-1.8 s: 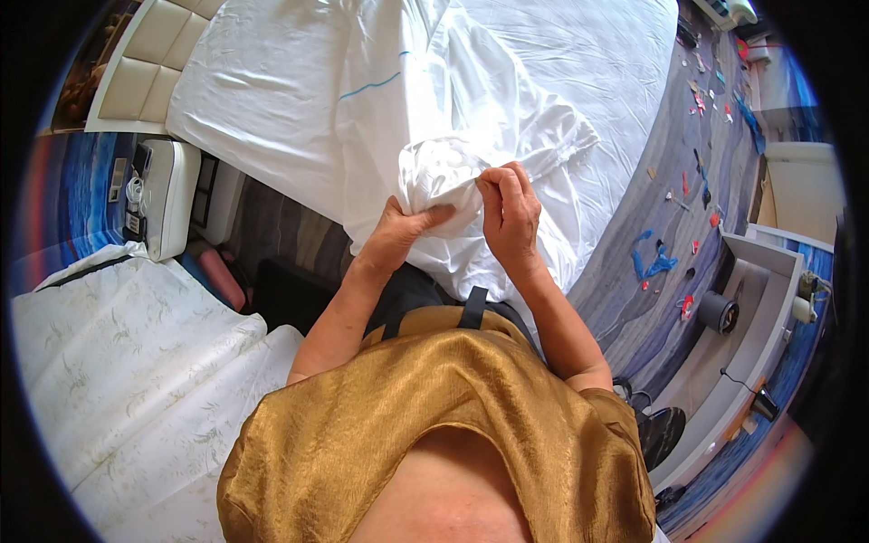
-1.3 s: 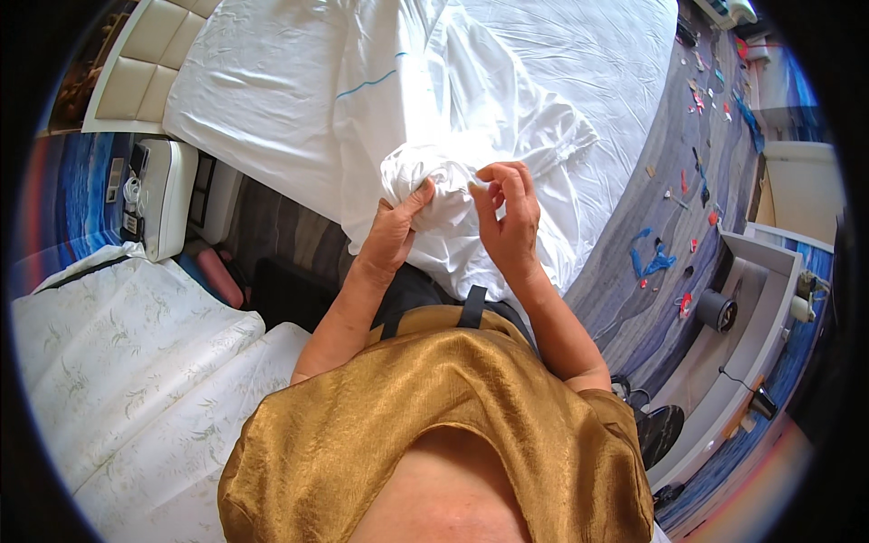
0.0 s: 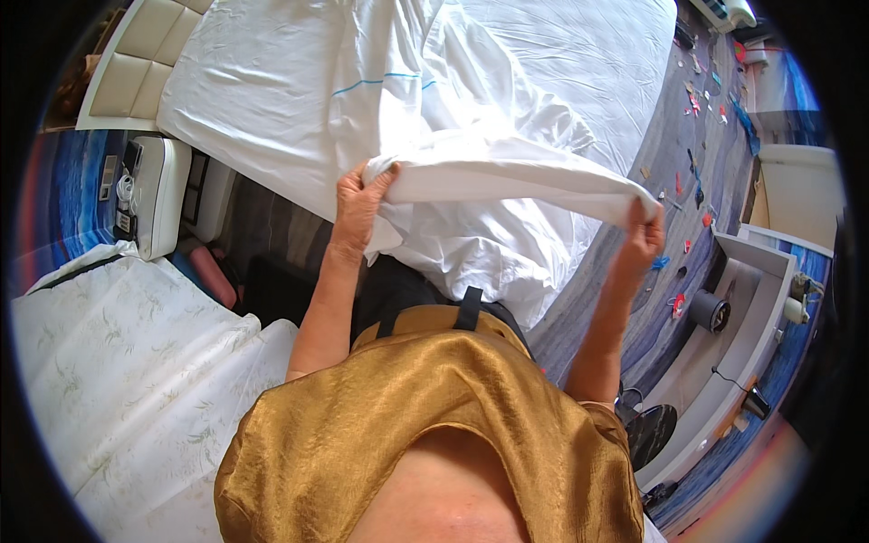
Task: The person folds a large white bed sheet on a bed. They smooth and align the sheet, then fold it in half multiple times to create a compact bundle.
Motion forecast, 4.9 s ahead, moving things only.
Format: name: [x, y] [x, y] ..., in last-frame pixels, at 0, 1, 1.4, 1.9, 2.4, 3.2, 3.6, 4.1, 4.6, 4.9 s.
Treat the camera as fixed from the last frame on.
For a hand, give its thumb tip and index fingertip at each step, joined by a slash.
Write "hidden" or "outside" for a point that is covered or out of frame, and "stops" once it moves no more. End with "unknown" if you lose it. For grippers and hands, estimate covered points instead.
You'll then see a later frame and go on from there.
large white bed sheet: [455, 149] [474, 153] [459, 165] [449, 161] [455, 178] [452, 176] [437, 173] [417, 199] [410, 173] [402, 167]
left hand: [399, 168]/[401, 168] [339, 147]/[335, 143] [261, 114]/[255, 103] [308, 110]/[317, 98] [308, 152]/[298, 133] [385, 284]/[385, 277] [398, 386]/[401, 381] [386, 387]/[388, 377] [352, 417]/[368, 399] [305, 429]/[329, 421]
right hand: [635, 205]/[631, 202] [658, 301]/[656, 296] [623, 288]/[620, 287] [702, 233]/[698, 235] [577, 272]/[571, 262] [432, 252]/[429, 240] [436, 188]/[434, 160] [426, 114]/[418, 96] [424, 162]/[424, 177] [426, 147]/[428, 156]

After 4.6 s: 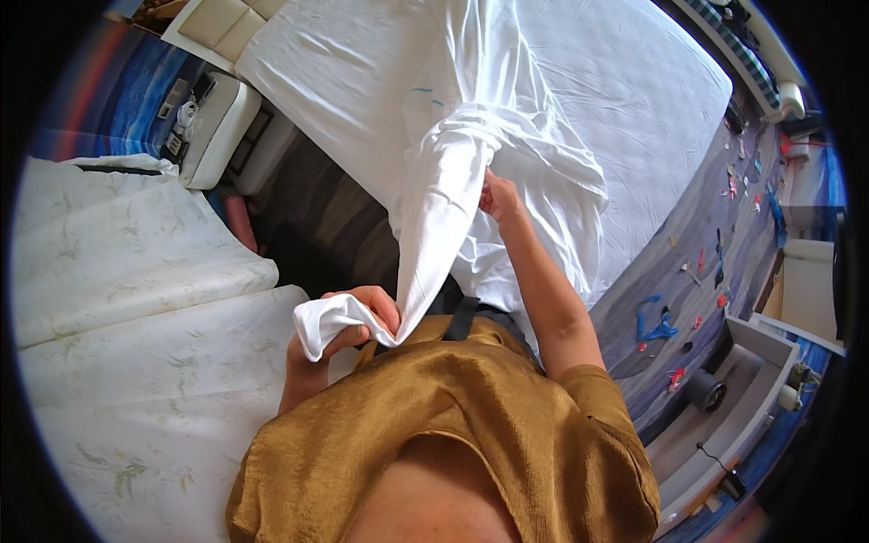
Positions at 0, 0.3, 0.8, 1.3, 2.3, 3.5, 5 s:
large white bed sheet: [475, 156] [472, 145] [488, 169] [517, 174] [543, 176] [501, 150] [532, 192]
left hand: [368, 338]/[387, 332] [312, 342]/[337, 347] [298, 229]/[290, 215] [469, 233]/[472, 192] [466, 76]/[476, 77] [475, 105]/[478, 110] [521, 151]/[513, 147]
right hand: [481, 165]/[477, 179] [487, 150]/[487, 158] [590, 251]/[585, 255] [550, 304]/[547, 311] [629, 356]/[624, 360] [533, 226]/[536, 235] [560, 364]/[554, 368]

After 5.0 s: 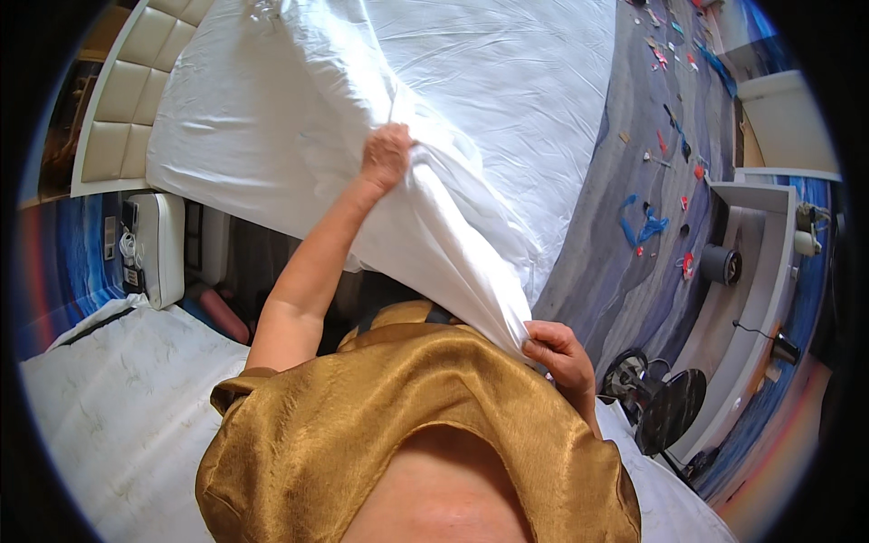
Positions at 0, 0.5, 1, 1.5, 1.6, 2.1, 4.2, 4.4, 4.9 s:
large white bed sheet: [428, 183] [422, 179] [401, 185] [375, 185] [359, 186] [327, 189] [283, 158] [283, 147] [312, 154]
left hand: [410, 139]/[400, 139] [422, 193]/[404, 208] [387, 216]/[376, 230] [342, 231]/[329, 257] [320, 239]/[304, 269] [136, 251]/[146, 242] [139, 257]/[160, 244] [152, 247]/[168, 242] [175, 217]/[181, 219]
right hand: [524, 346]/[522, 350] [480, 318]/[485, 317] [363, 336]/[370, 330] [424, 203]/[424, 183] [434, 188]/[436, 162] [486, 121]/[484, 110] [569, 99]/[571, 101] [593, 89]/[593, 84] [383, 196]/[381, 164]

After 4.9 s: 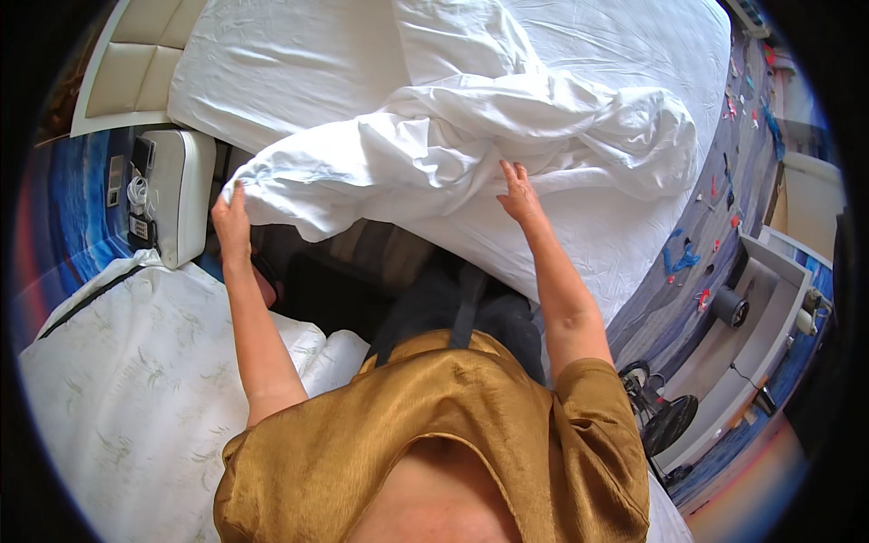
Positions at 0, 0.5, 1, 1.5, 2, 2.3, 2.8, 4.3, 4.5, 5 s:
large white bed sheet: [448, 136] [473, 138] [508, 148] [506, 163] [502, 188] [566, 222] [602, 202] [541, 171] [551, 175] [534, 175]
left hand: [238, 181]/[243, 181] [401, 169]/[391, 140] [454, 211]/[451, 197] [414, 304]/[424, 300] [473, 401]/[490, 399] [520, 384]/[540, 383] [593, 233]/[602, 189] [404, 206]/[410, 195] [465, 262]/[475, 256] [502, 314]/[502, 312]
right hand: [502, 197]/[507, 162] [514, 216]/[520, 208] [614, 293]/[619, 290] [587, 252]/[592, 244] [507, 154]/[486, 160] [580, 168]/[570, 172] [667, 350]/[660, 339] [611, 198]/[615, 184] [574, 148]/[578, 148] [594, 142]/[589, 150]

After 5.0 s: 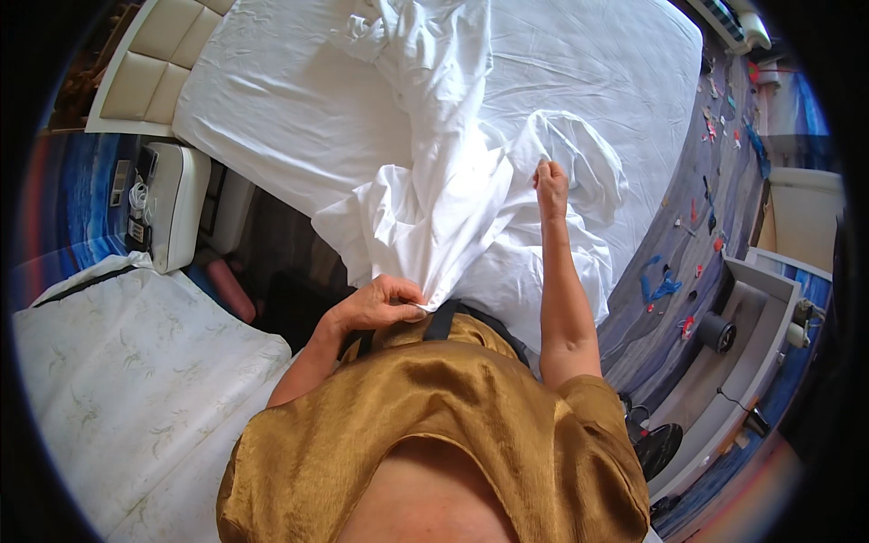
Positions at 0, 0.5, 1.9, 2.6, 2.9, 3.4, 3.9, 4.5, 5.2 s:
large white bed sheet: [462, 190] [456, 200] [465, 203] [474, 205] [468, 217] [470, 210] [431, 195] [382, 144] [420, 167]
left hand: [421, 316]/[423, 315] [432, 313]/[432, 309] [474, 320]/[493, 299] [464, 333]/[453, 286] [461, 335]/[438, 319] [457, 337]/[451, 334] [342, 219]/[347, 229] [225, 109]/[232, 103] [430, 209]/[433, 187]
right hand: [534, 159]/[530, 168] [461, 185]/[461, 182] [520, 221]/[530, 222] [563, 235]/[561, 241] [565, 277]/[569, 279] [543, 222]/[546, 228] [515, 199]/[511, 186] outside [500, 209]/[505, 205]

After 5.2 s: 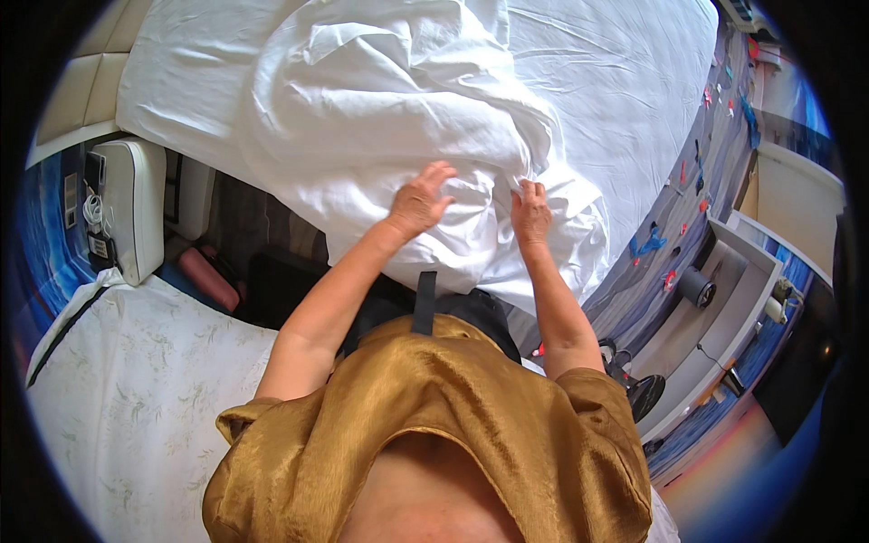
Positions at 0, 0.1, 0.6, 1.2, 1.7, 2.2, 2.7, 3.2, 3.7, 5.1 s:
large white bed sheet: [428, 143] [435, 146] [472, 171] [478, 199] [469, 183] [455, 172] [477, 199] [501, 213] [467, 191] [451, 195]
left hand: [446, 197]/[449, 171] [464, 200]/[469, 167] [376, 163]/[396, 149] [143, 142]/[143, 125] [400, 161]/[399, 130] [426, 216]/[435, 206] [396, 212]/[402, 212] [360, 238]/[371, 243] [295, 232]/[295, 229] [271, 112]/[272, 106]
right hand: [516, 190]/[522, 185] [513, 189]/[519, 183] [597, 235]/[596, 243] [657, 313]/[652, 309] [549, 232]/[573, 213] [589, 152]/[585, 142] [581, 157]/[581, 153] [530, 215]/[518, 221] [594, 243]/[591, 252] [584, 253]/[579, 262]

